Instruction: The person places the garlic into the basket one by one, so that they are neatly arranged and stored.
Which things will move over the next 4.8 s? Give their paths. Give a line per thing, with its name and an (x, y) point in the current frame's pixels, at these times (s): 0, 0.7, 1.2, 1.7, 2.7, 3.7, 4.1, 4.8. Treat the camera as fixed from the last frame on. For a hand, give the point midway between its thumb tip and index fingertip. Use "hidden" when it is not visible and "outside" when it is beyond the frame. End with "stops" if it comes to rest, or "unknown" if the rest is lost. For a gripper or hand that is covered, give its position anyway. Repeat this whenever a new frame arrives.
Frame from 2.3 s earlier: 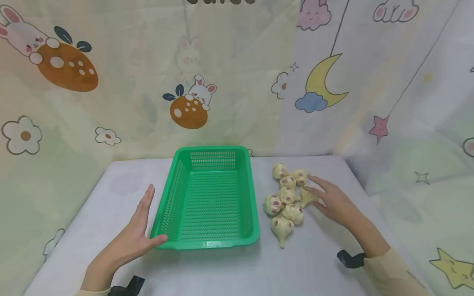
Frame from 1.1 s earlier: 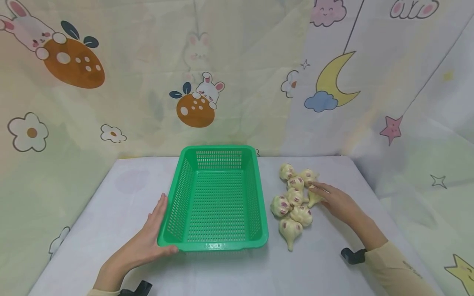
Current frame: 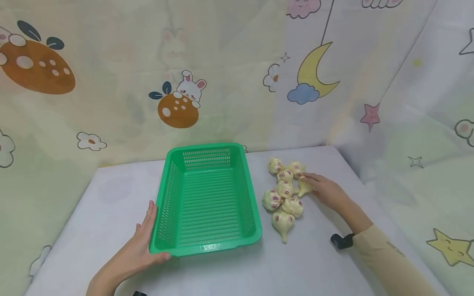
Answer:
white garlic bulb: (306, 187) (309, 186) (310, 186) (311, 185) (301, 179) (284, 179) (275, 175) (259, 168)
right hand: (309, 187) (314, 186) (316, 187) (315, 186) (306, 180) (290, 179) (281, 176) (264, 169)

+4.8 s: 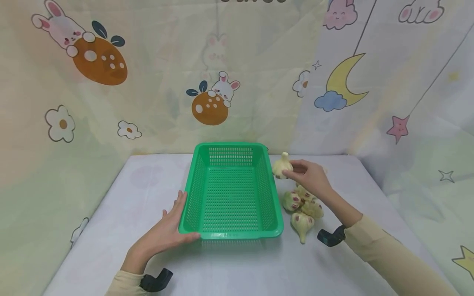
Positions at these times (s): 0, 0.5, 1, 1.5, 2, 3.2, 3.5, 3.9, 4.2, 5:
white garlic bulb: (282, 168) (271, 162) (257, 160) (246, 156) (236, 155) (222, 161) (218, 164) (216, 167) (215, 167) (211, 167)
right hand: (287, 169) (275, 162) (260, 159) (249, 156) (239, 154) (224, 160) (221, 163) (219, 166) stops

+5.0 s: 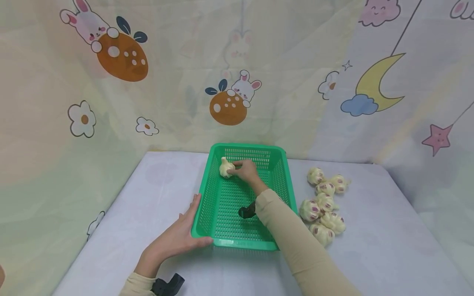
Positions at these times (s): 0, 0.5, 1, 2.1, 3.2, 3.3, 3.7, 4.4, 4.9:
right hand: (231, 168) (231, 168) (232, 165) (295, 173) (344, 183) (344, 184) (345, 186) (350, 188) (357, 190)

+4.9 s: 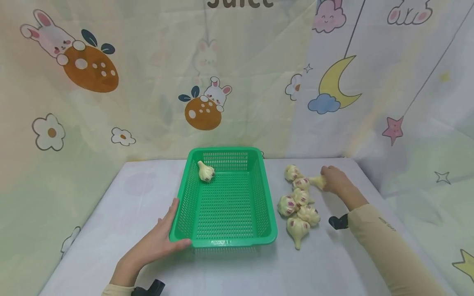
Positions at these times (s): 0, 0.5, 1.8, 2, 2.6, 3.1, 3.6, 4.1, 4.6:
white garlic bulb: (319, 182) (320, 178) (320, 174) (319, 172) (314, 169) (305, 170) (294, 172) (285, 172) (278, 172)
right hand: (327, 183) (326, 179) (324, 176) (324, 175) (319, 171) (310, 172) (299, 174) (290, 174) (282, 171)

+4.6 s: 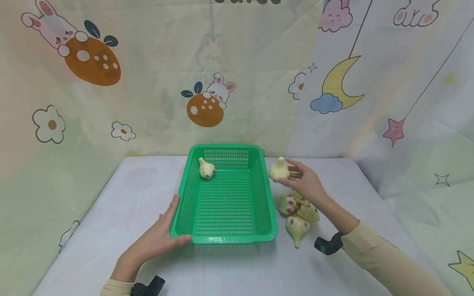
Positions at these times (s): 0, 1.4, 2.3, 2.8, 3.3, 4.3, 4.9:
white garlic bulb: (279, 171) (260, 158) (241, 146) (233, 148) (228, 155) (223, 167) (222, 167)
right hand: (284, 170) (263, 159) (244, 148) (235, 150) (232, 157) (227, 168) (227, 167)

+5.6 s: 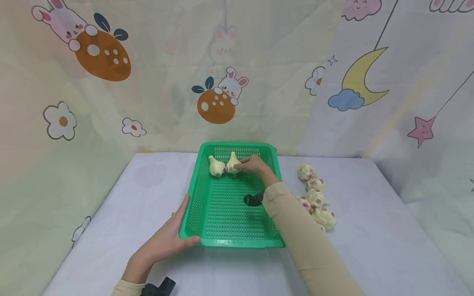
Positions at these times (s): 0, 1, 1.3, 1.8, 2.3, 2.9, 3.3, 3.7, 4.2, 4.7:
right hand: (238, 164) (235, 166) (235, 169) (237, 169) (241, 154) (292, 173) (310, 220) (315, 241) (315, 239) (312, 238)

